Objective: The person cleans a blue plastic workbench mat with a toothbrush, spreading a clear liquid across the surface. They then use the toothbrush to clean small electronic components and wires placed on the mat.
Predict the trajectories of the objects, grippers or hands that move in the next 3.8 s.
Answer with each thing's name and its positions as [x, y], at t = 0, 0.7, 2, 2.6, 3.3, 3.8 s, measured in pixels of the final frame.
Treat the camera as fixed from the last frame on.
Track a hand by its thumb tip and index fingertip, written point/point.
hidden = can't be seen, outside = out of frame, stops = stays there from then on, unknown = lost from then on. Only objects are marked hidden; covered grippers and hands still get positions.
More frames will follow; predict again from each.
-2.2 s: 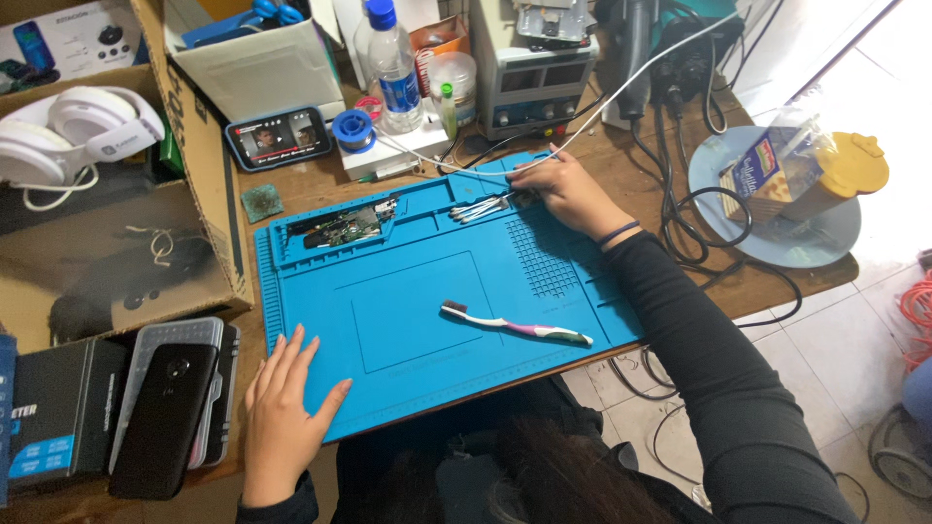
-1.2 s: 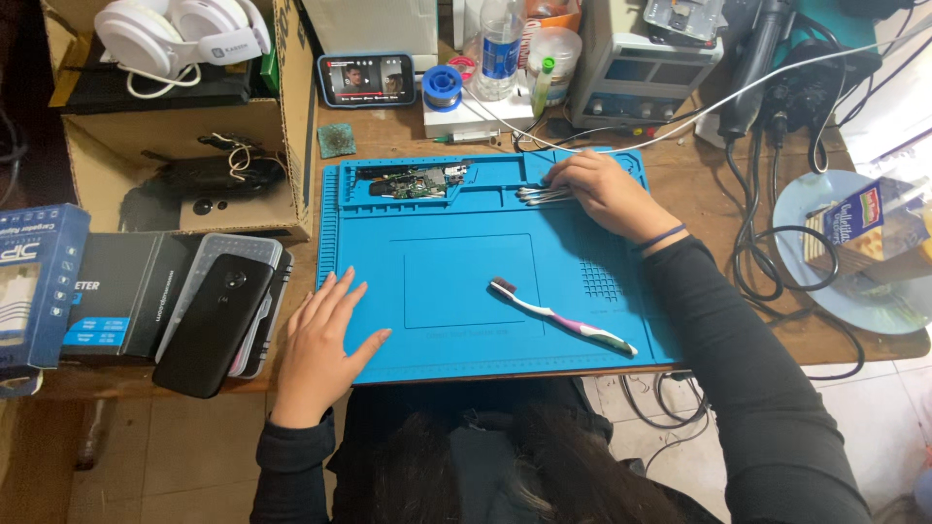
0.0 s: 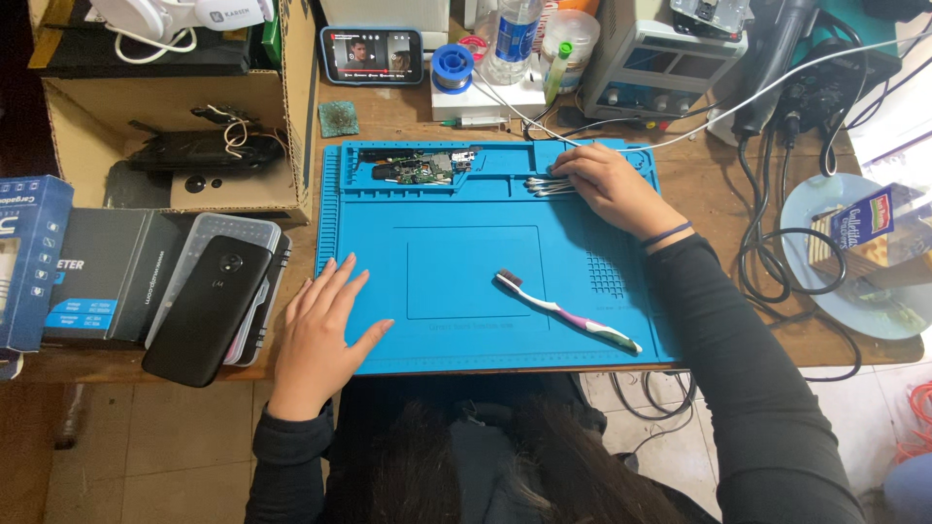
right hand: [568, 174]/[553, 175] [564, 174]/[555, 174] [567, 179]/[551, 170] [559, 177]/[556, 175] [592, 158]/[593, 148] [649, 174]/[645, 166]

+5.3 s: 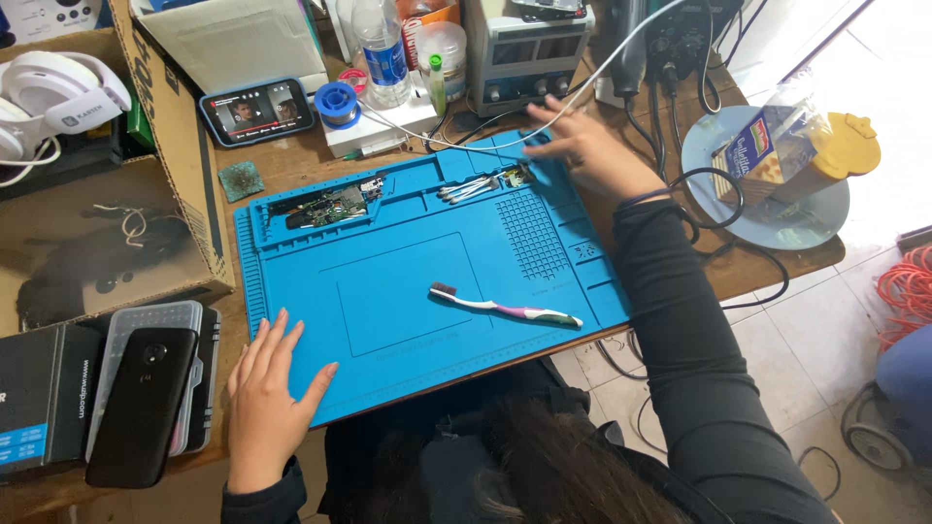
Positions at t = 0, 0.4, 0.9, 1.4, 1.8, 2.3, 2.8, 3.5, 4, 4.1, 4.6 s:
small blue compartment lid: [485, 154] [485, 154] [485, 154] [485, 154] [485, 154] [506, 130] [506, 118] [523, 134] [491, 150] stops
right hand: [576, 157]/[525, 153] [575, 160]/[528, 161] [579, 160]/[527, 163] [580, 165]/[530, 176] [517, 162]/[500, 145] [518, 105]/[526, 108] [513, 132]/[516, 130] [522, 129]/[522, 134] [528, 145]/[530, 151] [531, 146]/[528, 151] [534, 165]/[509, 164]

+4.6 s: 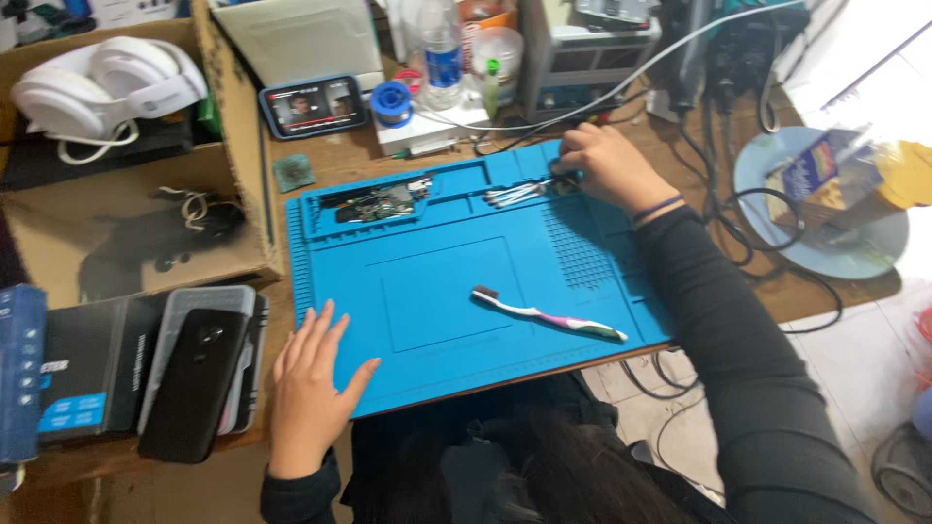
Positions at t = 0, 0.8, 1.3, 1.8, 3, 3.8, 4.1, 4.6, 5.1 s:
right hand: [582, 175]/[557, 172] [345, 144]/[340, 140] [372, 85]/[364, 82] [568, 133]/[555, 140] [564, 176]/[558, 175] [570, 178]/[545, 158] [564, 180]/[538, 187] [541, 196]/[497, 177] [514, 232]/[503, 221]

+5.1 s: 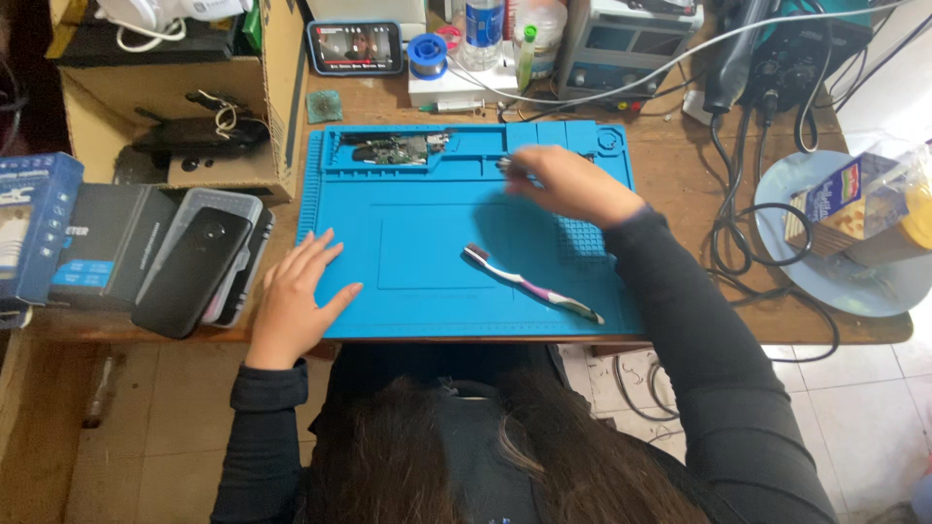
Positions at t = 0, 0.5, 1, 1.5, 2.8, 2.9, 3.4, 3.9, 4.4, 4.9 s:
phone circuit board piece: [393, 146] [393, 146] [403, 142] [407, 146] [373, 116] [372, 117] [368, 110] [366, 116] [367, 115] [381, 127]
left hand: [362, 284]/[343, 248] [377, 241]/[363, 193] [386, 149]/[381, 135] [386, 155]/[397, 134] [336, 122]/[361, 97] [339, 124]/[361, 97] [336, 125]/[357, 118] [332, 143]/[368, 127] [322, 96]/[337, 79] [371, 136]/[373, 138]
right hand: [514, 189]/[506, 178] [521, 273]/[540, 265] [441, 135]/[443, 112] [437, 140]/[433, 129] [411, 118]/[412, 115] [394, 127]/[395, 124] [371, 124]/[367, 124] [394, 111]/[371, 90] [389, 119]/[383, 107] [462, 114]/[474, 117]

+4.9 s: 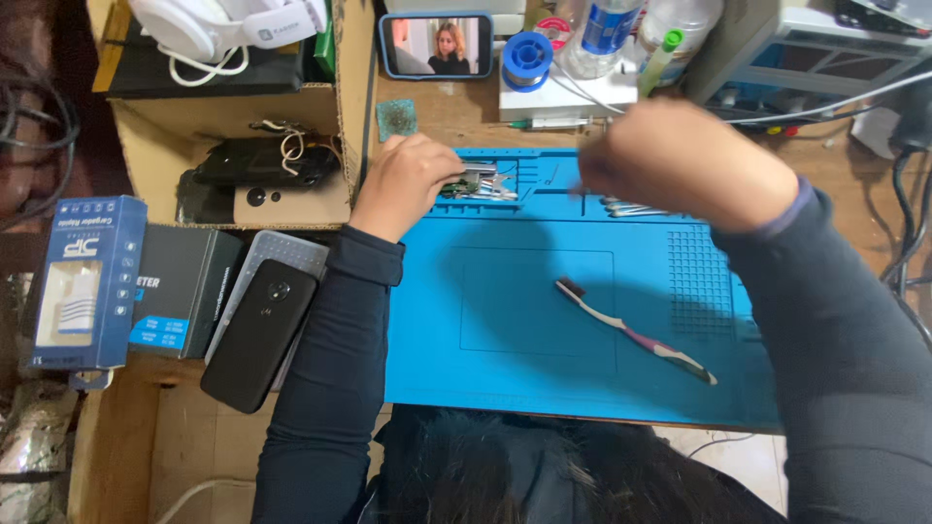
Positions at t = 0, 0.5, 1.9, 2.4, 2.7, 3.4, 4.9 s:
white and purple toothbrush: [635, 336] [633, 331] [616, 322] [641, 125] [614, 148] [653, 128] [617, 145]
left hand: [456, 172]/[458, 174] [472, 156]/[460, 122] [705, 185]/[722, 193] [437, 127]/[455, 124] [507, 176]/[518, 174] [539, 184]/[549, 167] [514, 150]/[518, 148]
right hand: [586, 178]/[599, 177] [606, 335]/[611, 304] [594, 331]/[590, 303] [661, 146]/[650, 111] [626, 160]/[619, 150] [670, 141]/[658, 121] [638, 149]/[626, 154]

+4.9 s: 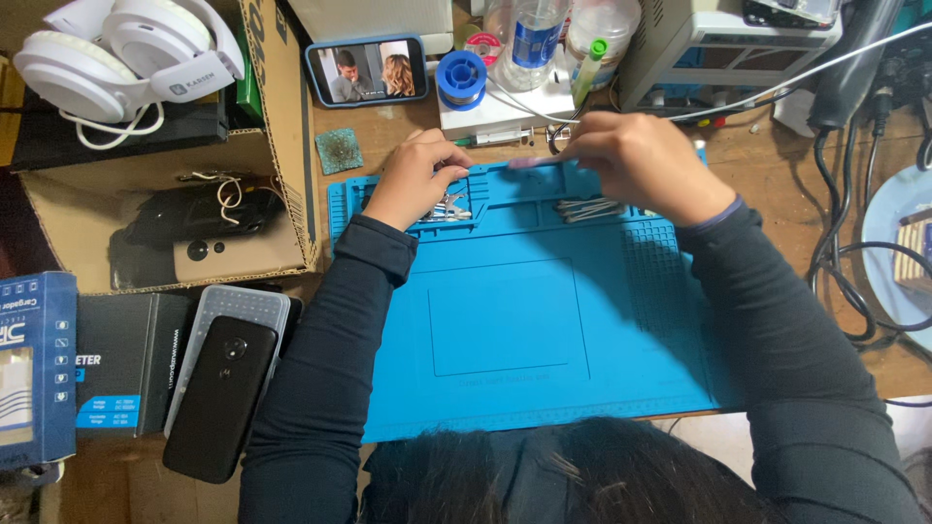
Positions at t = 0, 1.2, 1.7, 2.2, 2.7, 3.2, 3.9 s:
white and purple toothbrush: [561, 157] [623, 130] [646, 133] [621, 144] [600, 159] [603, 140] [577, 139]
right hand: [581, 159]/[570, 165] [609, 141]/[599, 153] [637, 144]/[617, 161] [616, 155]/[608, 156] [595, 168]/[587, 173] [627, 135]/[606, 151] [602, 136]/[581, 147]

